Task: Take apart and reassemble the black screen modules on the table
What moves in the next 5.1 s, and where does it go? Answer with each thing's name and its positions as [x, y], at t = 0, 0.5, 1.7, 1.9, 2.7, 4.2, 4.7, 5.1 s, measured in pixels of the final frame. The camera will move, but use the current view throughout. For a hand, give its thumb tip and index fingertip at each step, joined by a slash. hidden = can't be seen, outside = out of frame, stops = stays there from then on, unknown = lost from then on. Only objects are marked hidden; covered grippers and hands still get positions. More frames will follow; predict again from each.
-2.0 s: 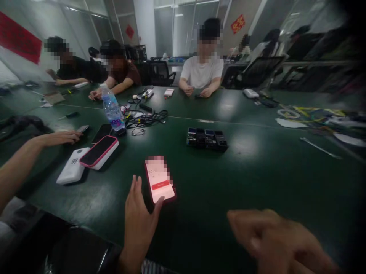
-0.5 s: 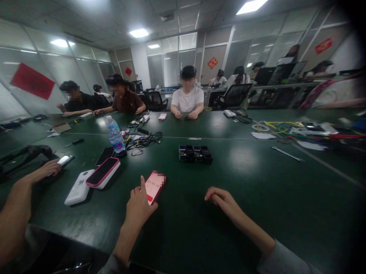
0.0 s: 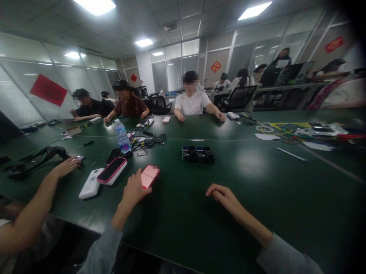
smartphone in red case: [148, 177] [136, 165] [131, 168] stops
left hand: [149, 186]/[140, 169] [138, 171]/[129, 160] [181, 151]/[179, 150] [183, 152]/[182, 149] [182, 154]/[181, 150] [187, 158]/[190, 154] [188, 160]/[191, 157] [190, 161]/[191, 158]
right hand: [212, 191]/[207, 196] [212, 191]/[207, 196] [218, 155]/[222, 152] [211, 153]/[213, 149] [211, 157]/[213, 150] [196, 162]/[194, 156] stops

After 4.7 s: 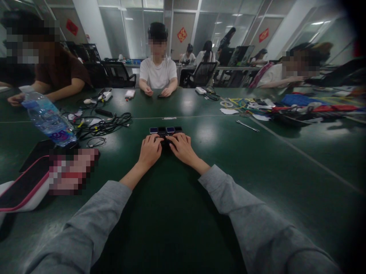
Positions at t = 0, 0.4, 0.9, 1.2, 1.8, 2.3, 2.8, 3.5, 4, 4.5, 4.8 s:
module with blue screen: [153, 136] [153, 136] [153, 138] [153, 138] [153, 139] [153, 138] [152, 138] [150, 143] stops
black module with dark screen: [162, 136] [162, 136] [162, 137] [162, 138] [162, 137] [162, 137] [162, 137] [159, 141] [159, 142] [159, 142] [160, 146]
left hand: [160, 144]/[164, 140] [163, 144]/[164, 140] [165, 145]/[164, 143] [164, 146]/[162, 143] [164, 146]/[162, 142] [165, 148]/[162, 141] [164, 147]/[162, 143] [159, 151]/[160, 144] [159, 150]/[159, 144] [161, 152]/[159, 148] [166, 155]/[162, 152]
right hand: [172, 144]/[167, 137] [171, 145]/[165, 138] [170, 147]/[166, 141] [170, 148]/[165, 140] [173, 144]/[173, 132] [171, 145]/[170, 136] [172, 146]/[170, 138] [171, 153]/[168, 143] stops

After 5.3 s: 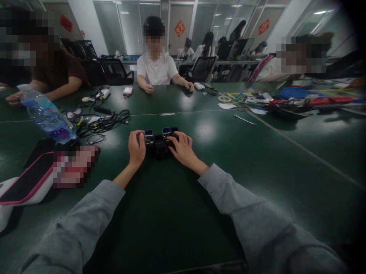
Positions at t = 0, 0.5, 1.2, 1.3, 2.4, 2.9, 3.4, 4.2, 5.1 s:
right hand: [172, 146]/[169, 138] [172, 146]/[171, 138] [169, 147]/[168, 139] [170, 147]/[167, 138] [171, 147]/[169, 135] [171, 147]/[171, 132] [170, 146]/[175, 130] [178, 138]/[176, 133] [178, 137]/[175, 131]

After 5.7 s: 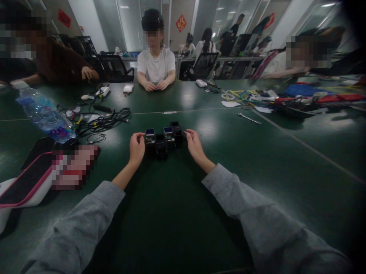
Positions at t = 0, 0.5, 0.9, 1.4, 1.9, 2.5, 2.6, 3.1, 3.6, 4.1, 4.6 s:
black module with dark screen: [161, 147] [161, 147] [161, 147] [161, 147] [161, 147] [161, 147] [161, 147] [161, 142] [160, 139] stops
left hand: [142, 137]/[144, 135] [144, 139]/[147, 131] [144, 139]/[147, 131] [145, 140]/[148, 131] [145, 140]/[147, 131] [152, 135]/[153, 129] [151, 135]/[153, 129] [163, 143]/[156, 129] [166, 149]/[162, 134] stops
right hand: [188, 132]/[187, 129] [181, 136]/[180, 129] [180, 136]/[180, 129] [180, 136]/[180, 129] [179, 137]/[180, 129] [168, 150]/[169, 134] [165, 158]/[165, 137] [167, 153]/[167, 138] [170, 151]/[168, 139] [175, 148]/[169, 137] [173, 147]/[167, 140]

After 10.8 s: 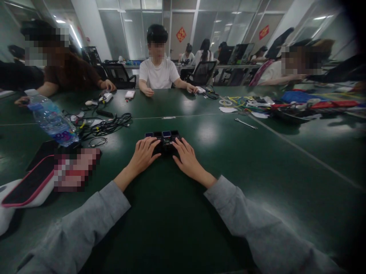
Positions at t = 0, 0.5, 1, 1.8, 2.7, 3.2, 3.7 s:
black module with dark screen: [177, 140] [178, 140] [183, 141] [188, 140] hidden hidden hidden
right hand: [176, 156]/[172, 143] [179, 152]/[174, 144] [183, 146]/[188, 140] [186, 145]/[194, 133] unknown

